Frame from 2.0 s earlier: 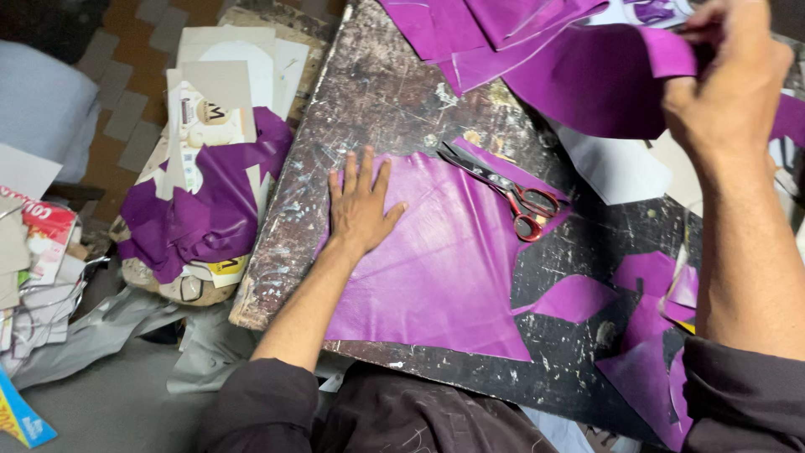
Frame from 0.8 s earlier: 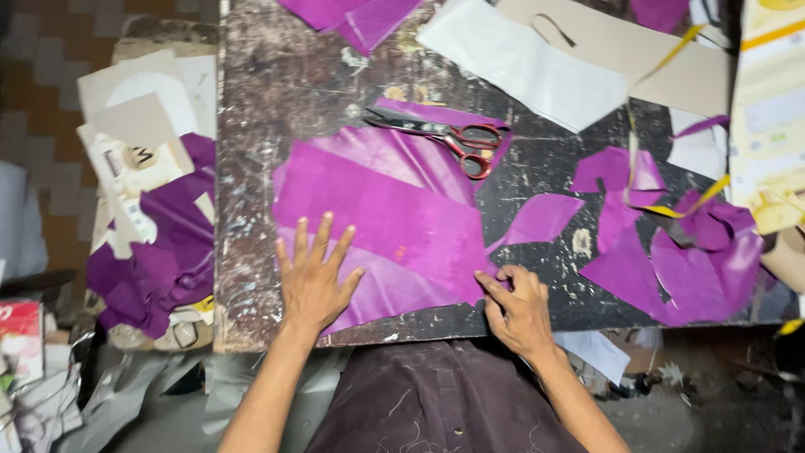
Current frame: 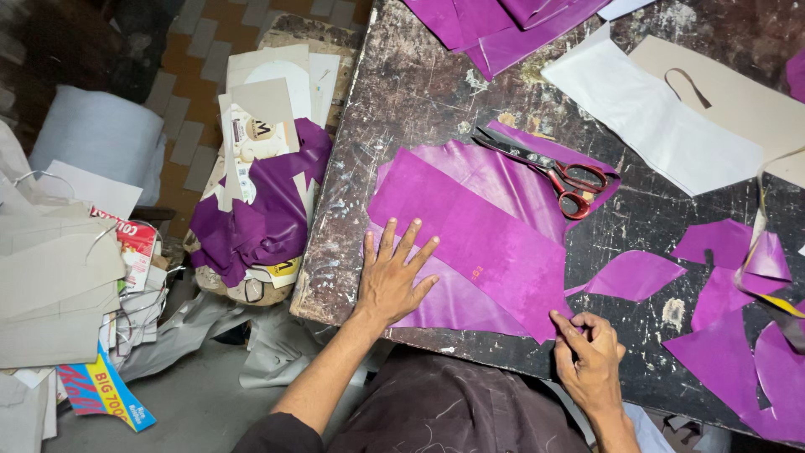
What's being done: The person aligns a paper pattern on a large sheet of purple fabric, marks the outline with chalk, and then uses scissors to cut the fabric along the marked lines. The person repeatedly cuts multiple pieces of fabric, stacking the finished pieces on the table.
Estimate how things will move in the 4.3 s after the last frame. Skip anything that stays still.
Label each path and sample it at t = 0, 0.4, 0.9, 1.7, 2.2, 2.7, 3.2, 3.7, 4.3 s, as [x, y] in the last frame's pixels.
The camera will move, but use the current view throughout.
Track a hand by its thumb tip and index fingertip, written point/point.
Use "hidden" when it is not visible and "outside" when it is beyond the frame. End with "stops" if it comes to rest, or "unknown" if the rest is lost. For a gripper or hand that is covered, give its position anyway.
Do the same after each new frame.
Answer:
wide purple leather template strip: [470, 239] [470, 239] [452, 235] [449, 227] [458, 235] [465, 233] [437, 196] [459, 227] [481, 253]
broad glossy purple leather sheet: [459, 277] [459, 277] [472, 262] [455, 247] [466, 248] stops
red-handled scissors: [548, 169] [548, 169] [555, 168] [645, 159] stops
left hand: [436, 278]/[436, 237] [447, 269]/[445, 225] [487, 268]/[484, 222] [530, 283]/[526, 232] [488, 261]/[474, 209] [485, 266]/[472, 214] [482, 284]/[483, 253] [456, 265]/[450, 242] [461, 283]/[463, 243]
right hand: [558, 340]/[554, 317] [606, 309]/[604, 293] [568, 205]/[574, 173] [593, 224]/[608, 236] [559, 296]/[565, 275] [553, 314]/[562, 285] [534, 264]/[518, 238] [491, 295]/[488, 264] [587, 336]/[573, 314]

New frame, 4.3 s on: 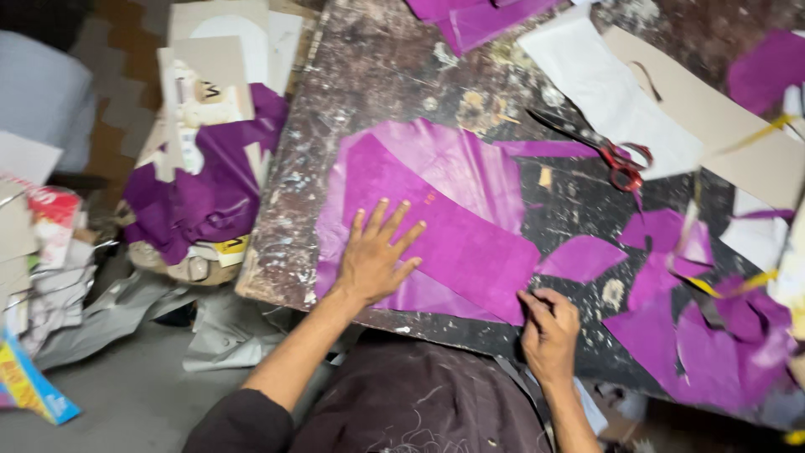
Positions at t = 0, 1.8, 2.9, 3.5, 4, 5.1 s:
wide purple leather template strip: [440, 233] [500, 71] [508, 88] stops
notched purple leather scrap: [660, 245] [660, 245] [598, 238] [619, 243] stops
rounded purple leather scrap: [736, 346] [736, 346] [736, 346] [745, 361] [740, 343] [715, 352]
left hand: [419, 263]/[423, 223] [495, 118]/[496, 92] [561, 233]/[552, 208] [715, 343]/[720, 314] [762, 283]/[752, 270] outside/[797, 242]
right hand: [535, 315]/[524, 294] outside outside outside unknown

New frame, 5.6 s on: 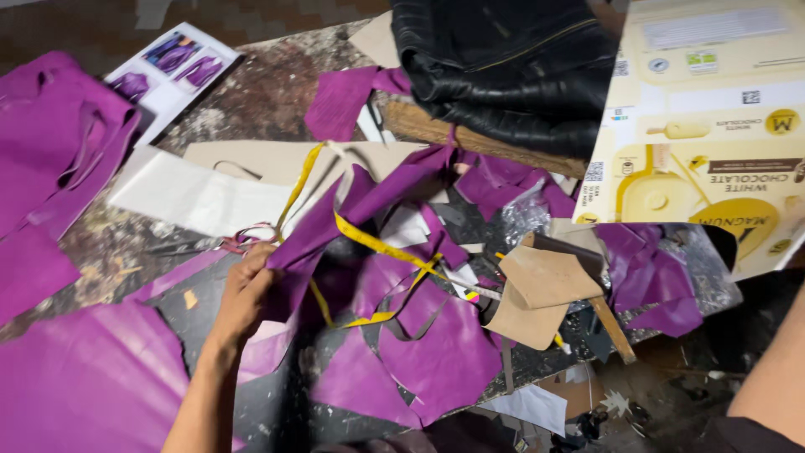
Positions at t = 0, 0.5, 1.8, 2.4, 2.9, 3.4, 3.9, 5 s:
yellow and white Magnum cardboard sheet: [653, 100] [624, 65] [442, 77] stops
long irregular purple leather scrap: [346, 214] [290, 308] [266, 183] [263, 184] [287, 188] [201, 26] outside [179, 405]
rounded purple leather scrap: [434, 346] [434, 346] [431, 314] [403, 361] stops
left hand: [279, 270]/[289, 271] [189, 425]/[200, 402] [422, 335]/[423, 298] [260, 312]/[269, 289] [254, 185]/[253, 154] [67, 59]/[62, 53] outside outside

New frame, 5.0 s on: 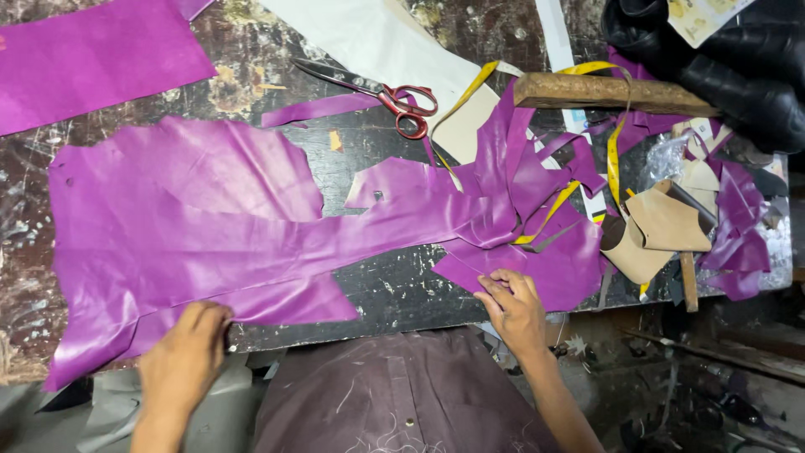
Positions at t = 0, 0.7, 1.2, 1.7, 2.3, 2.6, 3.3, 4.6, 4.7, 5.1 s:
long irregular purple leather scrap: [302, 245] [301, 262] [340, 231] [348, 228] [338, 228] [325, 231] [339, 229] stops
tapered purple leather template: hidden hidden hidden hidden [198, 267] [201, 265] [209, 234] [201, 235] stops
right hand: [475, 297]/[481, 276] [577, 261]/[575, 253] [504, 180]/[520, 188] [494, 184]/[497, 174] [320, 284]/[294, 281] [326, 285]/[307, 268] [372, 225]/[376, 197] [319, 276]/[312, 257] [317, 276]/[310, 257] [351, 264]/[341, 245]

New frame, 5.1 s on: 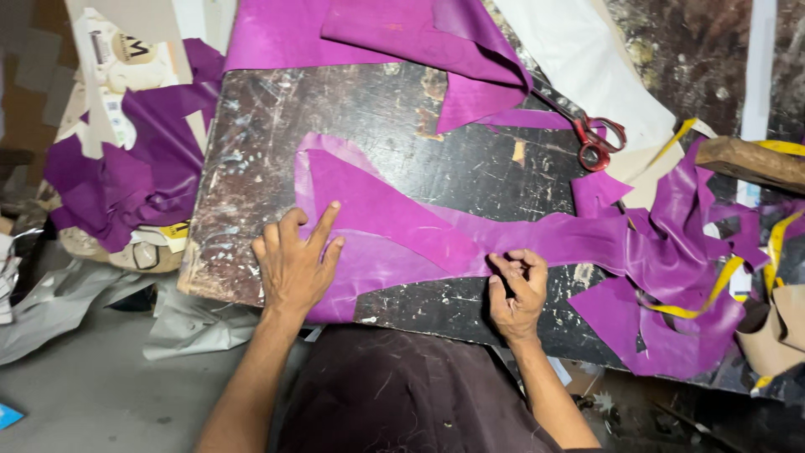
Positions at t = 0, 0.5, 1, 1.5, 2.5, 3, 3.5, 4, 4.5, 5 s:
red-handled scissors: [575, 117] [575, 117] [575, 117] [575, 117] [575, 117] [575, 117] [575, 117] [579, 124] [458, 381] [410, 350]
left hand: [339, 242]/[335, 206] [345, 243]/[338, 210] [345, 241]/[340, 206] [340, 238]/[338, 205] [402, 279]/[416, 227] [402, 269]/[415, 222] [402, 267]/[416, 224] [398, 270]/[409, 229] [403, 307]/[424, 251] [400, 292]/[422, 241]
right hand: [494, 276]/[492, 256] [476, 280]/[475, 263] [472, 280]/[471, 260] [469, 279]/[469, 261] [468, 279]/[466, 260] [463, 260]/[463, 242] [585, 181]/[581, 168] [593, 143]/[605, 137] [450, 398]/[438, 421] [414, 373]/[384, 387]

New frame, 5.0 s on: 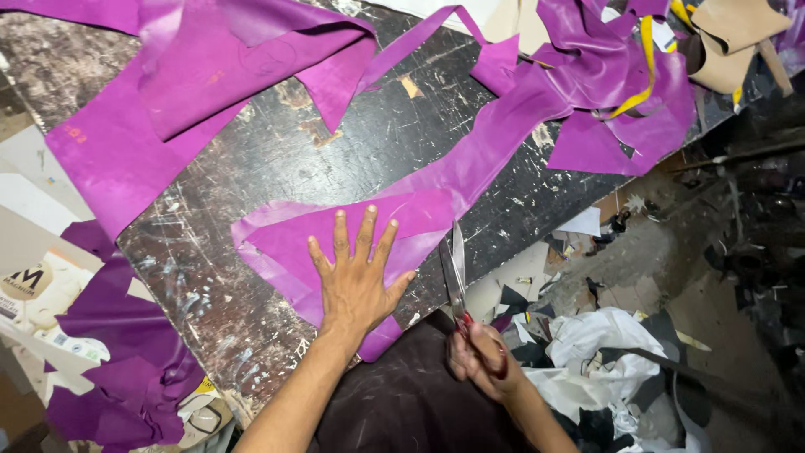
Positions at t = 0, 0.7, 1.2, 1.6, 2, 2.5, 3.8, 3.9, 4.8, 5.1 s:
red-handled scissors: [459, 308] [455, 283] [462, 269] [514, 214] [498, 183] [485, 184] [455, 152] [469, 136] [395, 187] [415, 183]
left hand: [412, 274]/[393, 220] [414, 275]/[394, 221] [414, 275]/[395, 221] [410, 274]/[391, 218] [404, 273]/[385, 219] [402, 272]/[385, 218] [410, 267]/[388, 213] [404, 263]/[374, 211] [360, 239]/[289, 238] [360, 238]/[288, 238]
right hand: [477, 322]/[464, 352] [441, 296]/[449, 324] [450, 279]/[459, 308] [530, 226]/[550, 234] [520, 204]/[543, 185] [505, 208]/[529, 188] [468, 177]/[501, 170] [480, 161]/[508, 159] [422, 213]/[445, 187] [441, 208]/[461, 180]

